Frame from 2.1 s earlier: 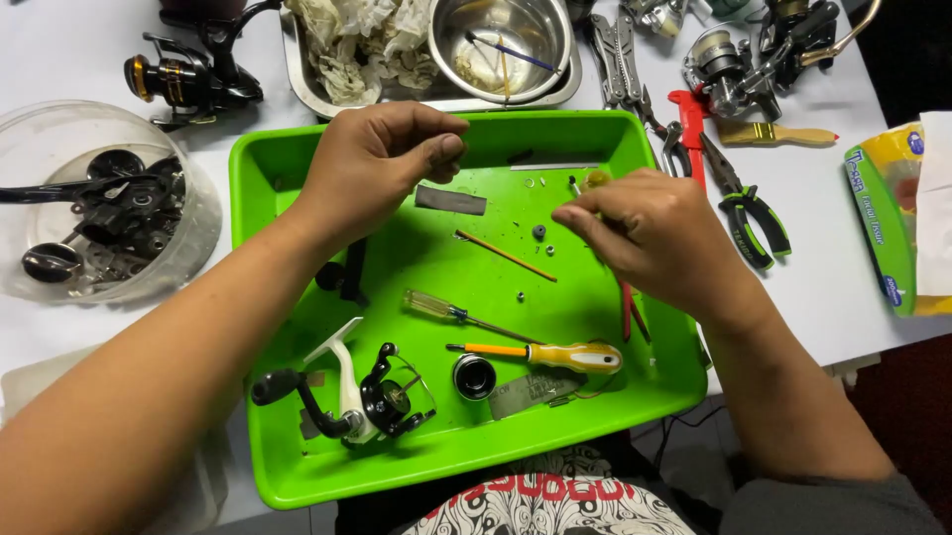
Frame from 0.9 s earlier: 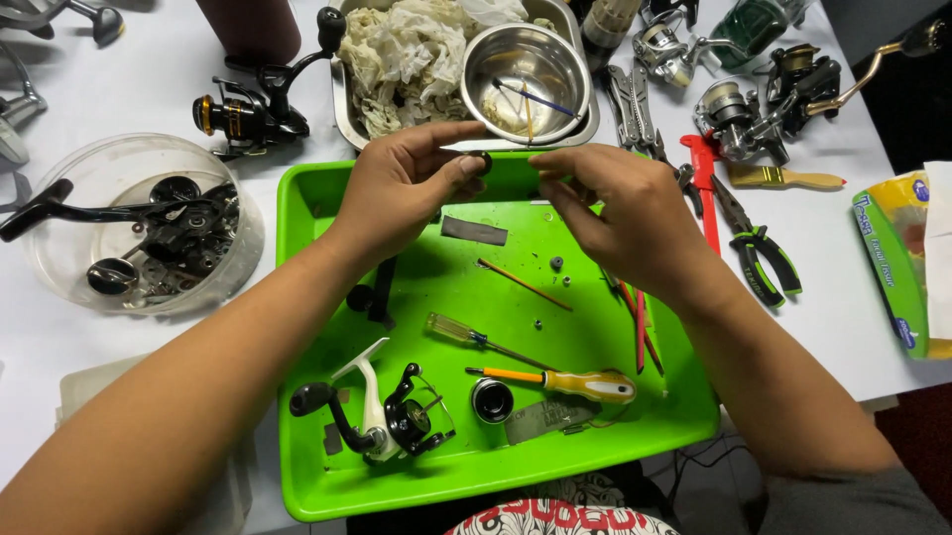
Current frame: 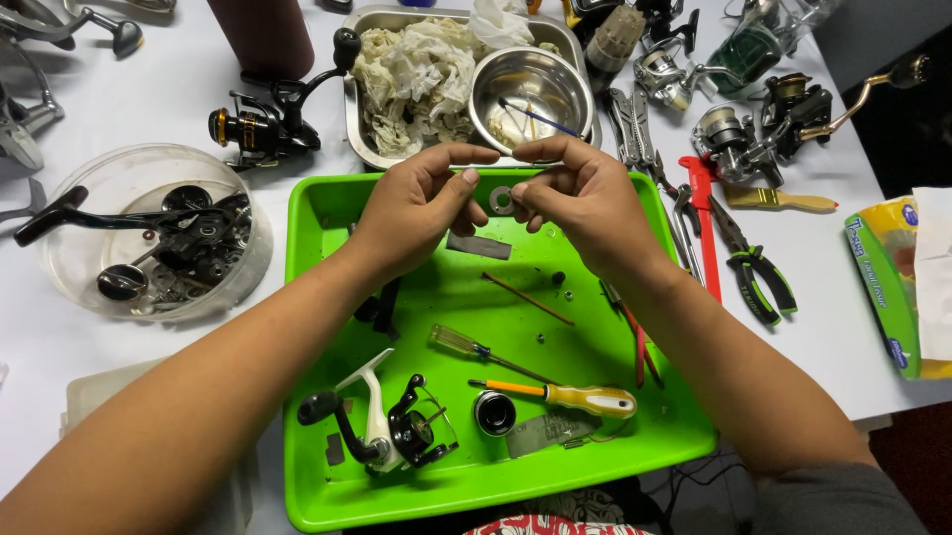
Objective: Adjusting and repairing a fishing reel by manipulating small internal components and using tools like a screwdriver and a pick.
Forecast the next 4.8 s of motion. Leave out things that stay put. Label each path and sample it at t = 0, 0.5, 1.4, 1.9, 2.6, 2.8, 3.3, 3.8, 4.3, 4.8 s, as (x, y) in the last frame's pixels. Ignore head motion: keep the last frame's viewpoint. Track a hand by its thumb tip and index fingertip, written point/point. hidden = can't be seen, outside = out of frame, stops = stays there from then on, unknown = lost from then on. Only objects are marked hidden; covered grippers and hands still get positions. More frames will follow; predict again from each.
dark gray sandpaper strip: (479, 245) (479, 245) (479, 245) (479, 245) (479, 245) (480, 239) (500, 225) (512, 222) (516, 211) (525, 205)
small metal washer: (501, 199) (507, 203) (492, 192) (485, 187) (475, 169) (473, 167) (484, 160) (489, 161) (481, 154) (476, 162)
left hand: (473, 175)/(494, 155) (499, 215)/(503, 196) (484, 184)/(483, 172) (478, 184)/(491, 168) (468, 167)/(477, 147) (462, 165)/(476, 149) (496, 188)/(491, 145) (491, 206)/(491, 146) (475, 193)/(476, 144) (466, 162)/(470, 145)
right hand: (517, 194)/(513, 151) (512, 199)/(511, 160) (594, 146)/(584, 154) (597, 167)/(575, 159) (500, 257)/(483, 208) (501, 255)/(482, 207) (503, 229)/(492, 223) (512, 221)/(504, 222) (511, 211)/(503, 196) (518, 206)/(509, 187)

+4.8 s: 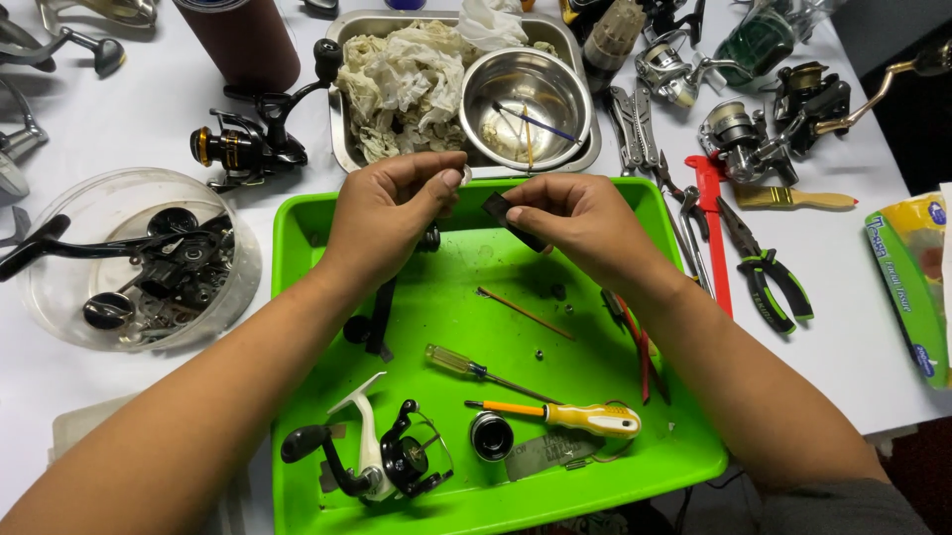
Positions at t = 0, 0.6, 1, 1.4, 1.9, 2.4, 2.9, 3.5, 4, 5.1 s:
dark gray sandpaper strip: (515, 221) (507, 191) (497, 177) (472, 176) (448, 156) (474, 175) (450, 156) (478, 180) (469, 169) (486, 169)
small metal washer: (464, 175) (487, 218) (495, 229) (488, 212) (494, 202) (490, 219) (496, 197) (492, 224) (488, 216) (493, 216)
left hand: (453, 177)/(457, 158) (479, 225)/(483, 196) (489, 241)/(493, 206) (477, 209)/(478, 192) (466, 188)/(460, 192) (481, 205)/(480, 198) (461, 189)/(458, 191) (482, 216)/(481, 219) (479, 204)/(481, 212) (487, 211)/(490, 208)
right hand: (509, 220)/(500, 200) (523, 186)/(509, 178) (502, 204)/(495, 177) (498, 198)/(495, 155) (502, 200)/(499, 205) (499, 206)/(498, 216) (505, 200)/(500, 207) (501, 213)/(499, 230) (495, 210)/(494, 238) (498, 211)/(503, 249)

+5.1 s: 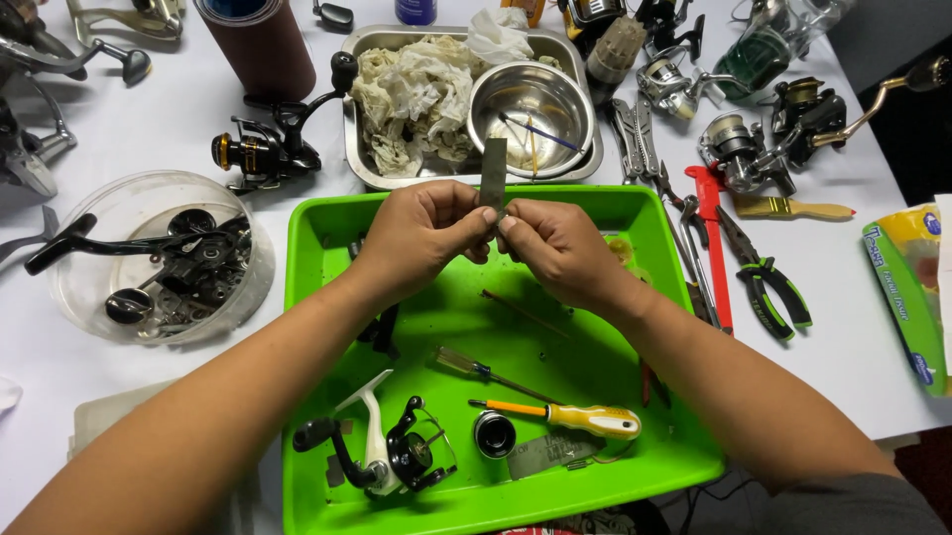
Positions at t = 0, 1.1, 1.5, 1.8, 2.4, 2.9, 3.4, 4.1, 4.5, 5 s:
dark gray sandpaper strip: (492, 175) (467, 153) (464, 149) (466, 153) (470, 149) (474, 151) (475, 161) (478, 161) (469, 141) (472, 153)
small metal washer: (498, 220) (481, 193) (481, 195) (484, 198) (485, 192) (483, 196) (486, 202) (488, 201) (479, 202) (488, 202)
left hand: (492, 216)/(495, 213) (481, 189)/(482, 189) (480, 186)/(482, 193) (488, 189)/(488, 194) (485, 187)/(492, 190) (479, 187)/(485, 199) (482, 192)/(485, 206) (486, 196)/(493, 198) (473, 182)/(478, 186) (479, 187)/(488, 193)
right hand: (503, 215)/(507, 252) (485, 185)/(492, 222) (488, 191)/(495, 229) (492, 192)/(496, 231) (494, 191)/(503, 229) (478, 194)/(493, 234) (468, 198)/(492, 243) (488, 194)/(504, 238) (485, 200)/(493, 229) (492, 199)/(503, 231)

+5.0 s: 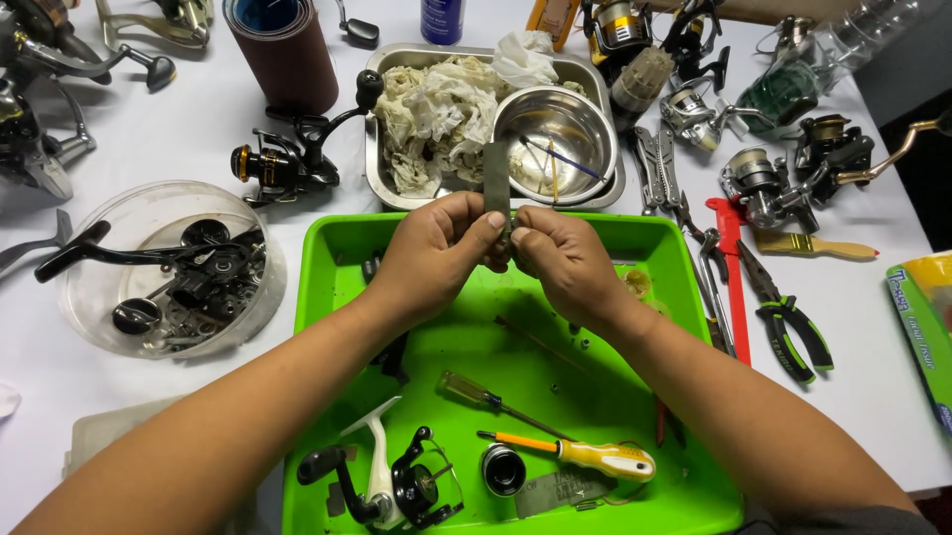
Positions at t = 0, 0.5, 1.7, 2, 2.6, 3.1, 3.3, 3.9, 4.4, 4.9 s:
left hand: (502, 216)/(510, 222) (511, 229)/(516, 227) (503, 219)/(516, 234) (500, 222)/(515, 233) (501, 221)/(516, 230) (499, 220)/(513, 228) (498, 218)/(508, 237) (500, 216)/(510, 227) (499, 219)/(508, 230) (496, 215)/(498, 238)
right hand: (514, 228)/(523, 261) (502, 227)/(506, 259) (497, 235)/(511, 270) (502, 233)/(515, 267) (514, 231)/(524, 261) (508, 229)/(521, 262) (498, 234)/(515, 268) (506, 227)/(521, 258) (500, 228)/(513, 260) (494, 232)/(509, 266)

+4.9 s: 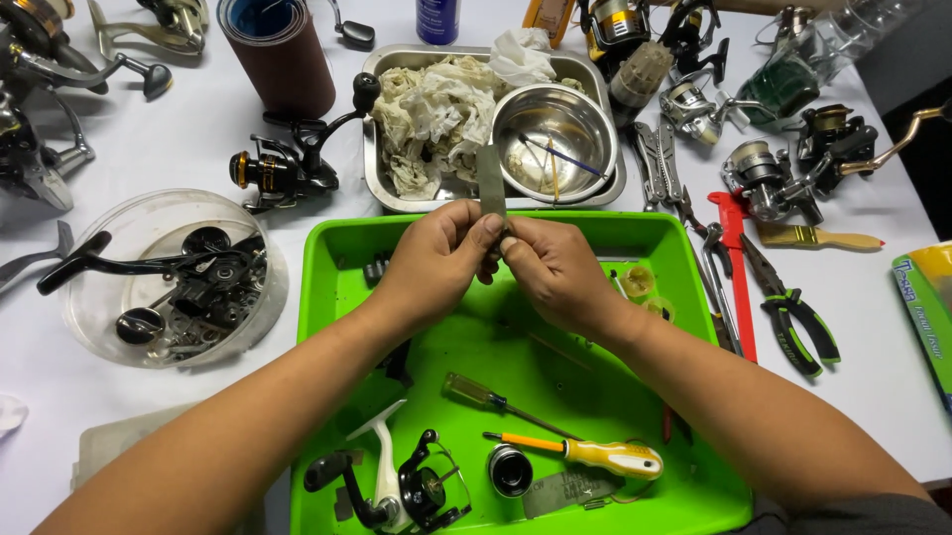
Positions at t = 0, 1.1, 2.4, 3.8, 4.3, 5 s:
dark gray sandpaper strip: (491, 181) (489, 189) (489, 193) (467, 175) (455, 185) (487, 188)
small metal washer: (504, 233) (508, 232) (509, 238) (533, 200) (524, 206) (517, 223)
left hand: (495, 215)/(497, 238) (502, 218)/(510, 236) (505, 226)/(513, 242) (489, 211)/(486, 203) (489, 204)/(494, 202) (504, 221)/(506, 216)
right hand: (493, 233)/(510, 267) (510, 235)/(515, 265) (514, 241)/(518, 272) (541, 204)/(552, 225) (534, 213)/(549, 230) (526, 223)/(537, 249)

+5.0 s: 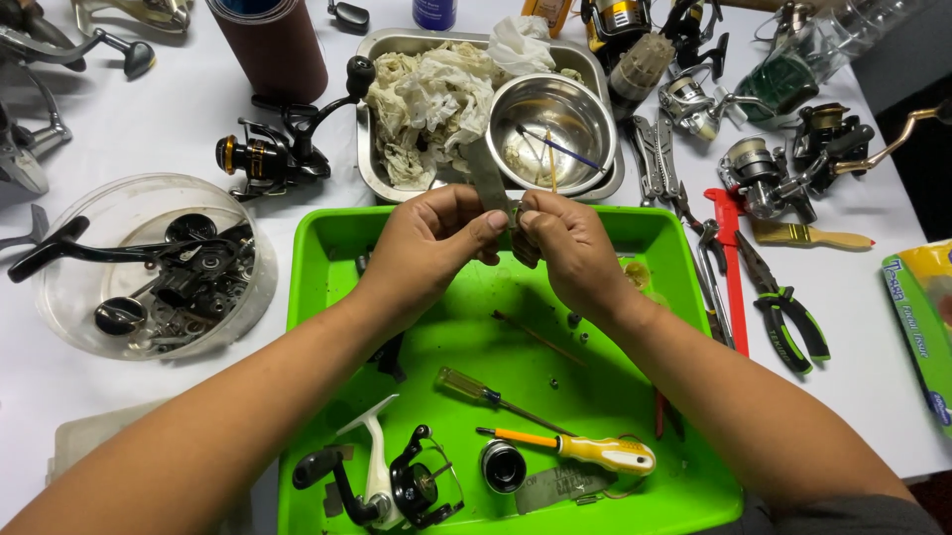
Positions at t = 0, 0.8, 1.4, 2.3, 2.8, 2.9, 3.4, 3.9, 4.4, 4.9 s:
left hand: (505, 213)/(507, 209) (507, 220)/(503, 227) (509, 215)/(508, 227) (501, 214)/(510, 235) (497, 210)/(507, 234) (497, 210)/(508, 228) (495, 210)/(505, 232) (499, 214)/(506, 233) (506, 222)/(512, 225) (511, 235)/(515, 215)
right hand: (526, 216)/(537, 243) (514, 222)/(523, 253) (519, 219)/(529, 253) (497, 230)/(514, 266) (494, 230)/(509, 265) (502, 227)/(513, 258) (507, 226)/(511, 257) (516, 225)/(523, 255) (516, 223)/(521, 256) (528, 223)/(525, 258)

